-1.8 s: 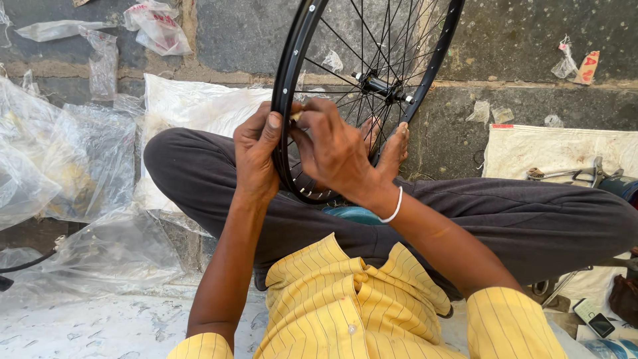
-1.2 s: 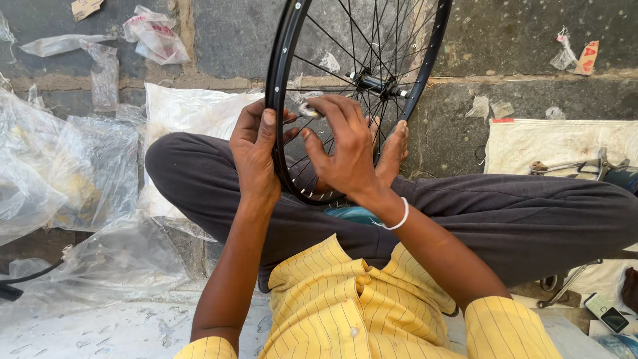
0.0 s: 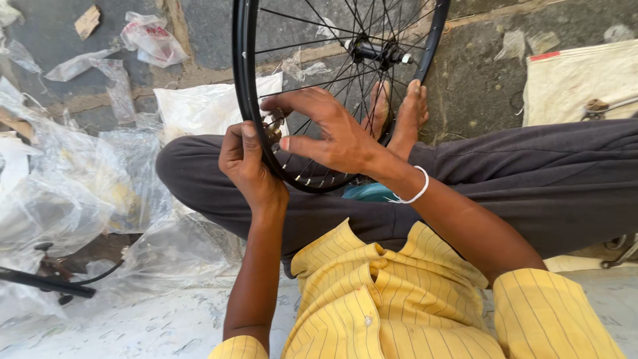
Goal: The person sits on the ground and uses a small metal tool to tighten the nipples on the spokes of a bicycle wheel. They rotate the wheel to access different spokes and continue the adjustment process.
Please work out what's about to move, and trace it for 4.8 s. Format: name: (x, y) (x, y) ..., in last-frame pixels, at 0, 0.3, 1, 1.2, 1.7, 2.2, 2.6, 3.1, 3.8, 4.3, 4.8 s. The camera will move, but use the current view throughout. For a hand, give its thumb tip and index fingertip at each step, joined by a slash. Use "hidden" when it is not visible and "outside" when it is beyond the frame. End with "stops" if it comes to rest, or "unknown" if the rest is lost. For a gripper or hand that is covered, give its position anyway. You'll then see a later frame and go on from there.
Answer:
round metal spoke wrench: (272, 124) (275, 122) (282, 118) (279, 116) (278, 114) (300, 100) (277, 120) (288, 116) (284, 118) (282, 117) (276, 118)
left hand: (244, 125)/(259, 134) (247, 126)/(259, 115) (253, 121)/(271, 114) (254, 114)/(264, 115) (252, 124)/(274, 112) (235, 71)/(268, 95) (247, 119)/(264, 132) (258, 121)/(272, 114) (252, 119)/(269, 111) (255, 117)/(278, 111) (254, 113)/(268, 107)
right hand: (286, 146)/(269, 105) (277, 120)/(278, 105) (279, 136)/(287, 117) (280, 128)/(290, 111) (278, 129)/(285, 112) (300, 118)/(312, 101) (288, 143)/(274, 104) (295, 122)/(288, 85) (291, 121)/(283, 98) (283, 125)/(291, 111) (283, 140)/(289, 122)

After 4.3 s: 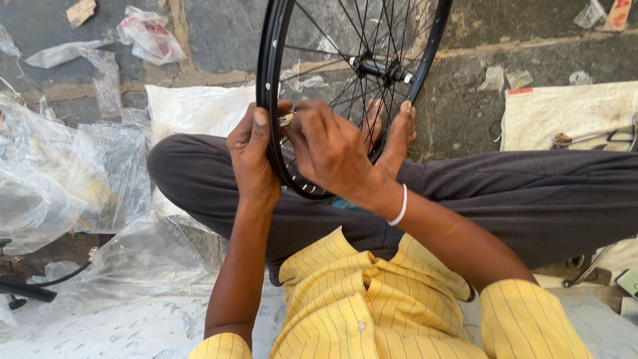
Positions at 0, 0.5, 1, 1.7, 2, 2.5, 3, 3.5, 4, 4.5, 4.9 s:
round metal spoke wrench: (287, 119) (284, 118) (287, 111) (296, 112) (273, 112) (276, 109) (284, 107) (279, 102) (289, 108) (292, 105) (324, 97)
left hand: (261, 116)/(283, 113) (260, 112)/(273, 108) (260, 114)/(279, 110) (249, 110)/(253, 142) (244, 105)/(257, 125) (247, 101)/(257, 108) (258, 109)/(264, 104) (255, 102)/(265, 95) (262, 102)/(272, 106) (266, 96)/(282, 95) (281, 105)/(295, 125)
right hand: (288, 127)/(297, 114) (288, 140)/(297, 123) (291, 133)/(292, 90) (298, 135)/(305, 107) (286, 139)/(275, 91) (294, 119)/(285, 105) (279, 105)/(272, 78) (285, 132)/(287, 115) (284, 110)/(296, 97) (286, 128)/(293, 104) (318, 111)/(324, 80)

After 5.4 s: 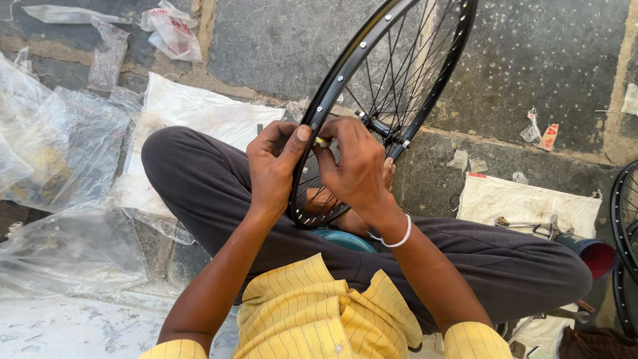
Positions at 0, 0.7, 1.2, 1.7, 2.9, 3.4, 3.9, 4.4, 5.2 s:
black spoked bicycle wheel: (381, 118) (383, 117) (378, 125) (386, 124) (391, 122) (388, 127) (375, 149) (395, 123) (392, 123)
round metal spoke wrench: (321, 142) (325, 139) (320, 135) (313, 151) (323, 144) (303, 154) (340, 169) (328, 159) (320, 165)
left hand: (302, 131)/(307, 133) (308, 122)/(314, 121) (309, 112)/(310, 123) (287, 149)/(287, 153) (299, 142)/(298, 129) (290, 150)/(293, 153) (301, 137)/(296, 159) (303, 151)/(306, 164) (301, 156)/(307, 151)
right hand: (319, 143)/(326, 132) (316, 138)/(324, 124) (318, 142)/(320, 127) (314, 174)/(311, 144) (315, 156)/(332, 132) (304, 156)/(309, 143) (332, 178)/(349, 163) (321, 177)/(322, 144) (318, 179)/(328, 161)

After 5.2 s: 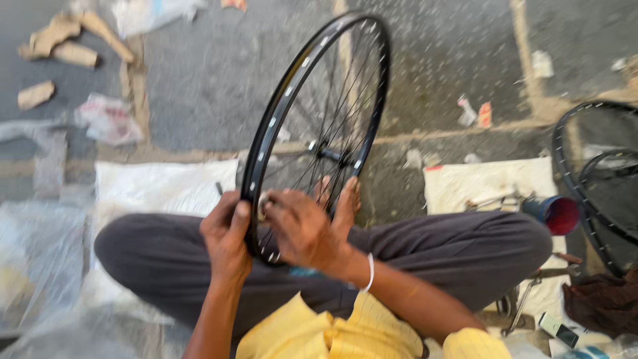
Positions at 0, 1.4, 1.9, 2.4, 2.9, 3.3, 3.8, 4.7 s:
round metal spoke wrench: (264, 206) (270, 189) (251, 173) (254, 183) (262, 178) (283, 172) (260, 191) (266, 176)
left hand: (245, 202)/(253, 195) (230, 182)/(252, 183) (227, 172)/(234, 179) (233, 178)/(245, 173) (241, 174)/(250, 176) (241, 148)/(235, 180) (238, 188)/(249, 194) (225, 175)/(251, 168)
right hand: (268, 219)/(269, 202) (267, 205)/(275, 189) (260, 199)/(244, 154) (256, 196)/(262, 183) (259, 182)/(265, 167) (280, 187)/(291, 171) (269, 199)/(264, 183) (263, 190)/(271, 178)

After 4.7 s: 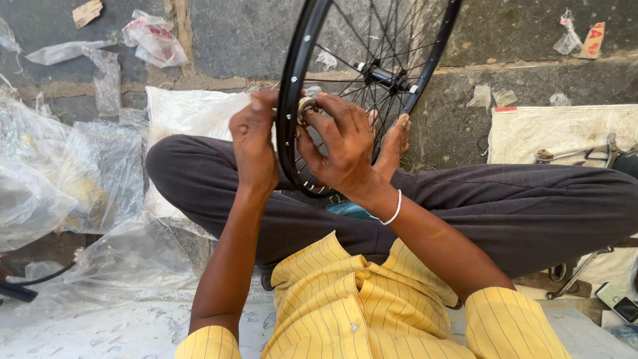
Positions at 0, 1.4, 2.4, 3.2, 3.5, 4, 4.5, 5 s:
black spoked bicycle wheel: (377, 76) (378, 82) (372, 87) (377, 89) (371, 93) (375, 84) (376, 85) (369, 90)
round metal spoke wrench: (306, 111) (303, 117) (302, 135) (316, 108) (293, 130) (308, 108) (301, 122) (326, 101)
left hand: (258, 104)/(289, 99) (276, 124)/(295, 120) (277, 129)/(287, 140) (279, 122)/(288, 139) (270, 122)/(279, 127) (280, 115)/(283, 105) (280, 118)/(283, 120) (276, 107)/(280, 137)
right hand: (301, 127)/(311, 113) (300, 136)/(313, 123) (301, 161)/(296, 124) (313, 122)/(315, 95) (293, 148)/(282, 113) (305, 121)/(315, 94) (295, 125)/(306, 107) (319, 117)/(329, 90)

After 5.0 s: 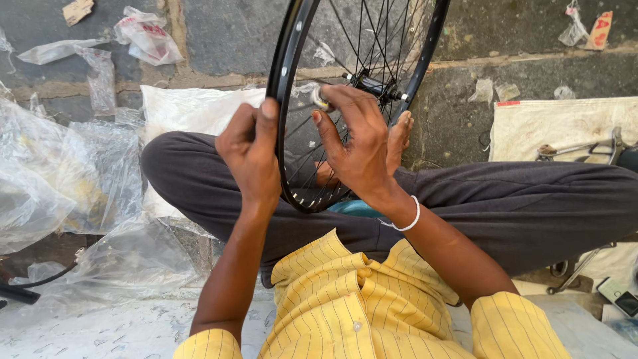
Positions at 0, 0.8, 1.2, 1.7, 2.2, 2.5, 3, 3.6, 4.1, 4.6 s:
black spoked bicycle wheel: (367, 85) (369, 82) (371, 80) (369, 81) (370, 82) (373, 81) (381, 78) (380, 76) (376, 88) (364, 83)
round metal spoke wrench: (322, 98) (292, 116) (297, 115) (296, 117) (317, 122) (295, 129) (307, 120) (304, 123) (306, 135) (300, 128)
left hand: (269, 105)/(275, 136) (266, 107)/(285, 101) (269, 111)/(285, 119) (270, 121)/(277, 129) (272, 115)/(280, 140) (270, 132)/(273, 130) (284, 125)/(296, 120) (282, 126)/(291, 118) (271, 117)/(288, 121) (273, 129)/(281, 140)
right hand: (315, 114)/(325, 86) (293, 132)/(298, 112) (296, 122)/(304, 116) (298, 144)/(291, 114) (316, 127)/(322, 106) (304, 162)/(298, 113) (306, 138)/(315, 116) (305, 141)/(306, 102) (296, 148)/(306, 130) (313, 163)/(300, 107)

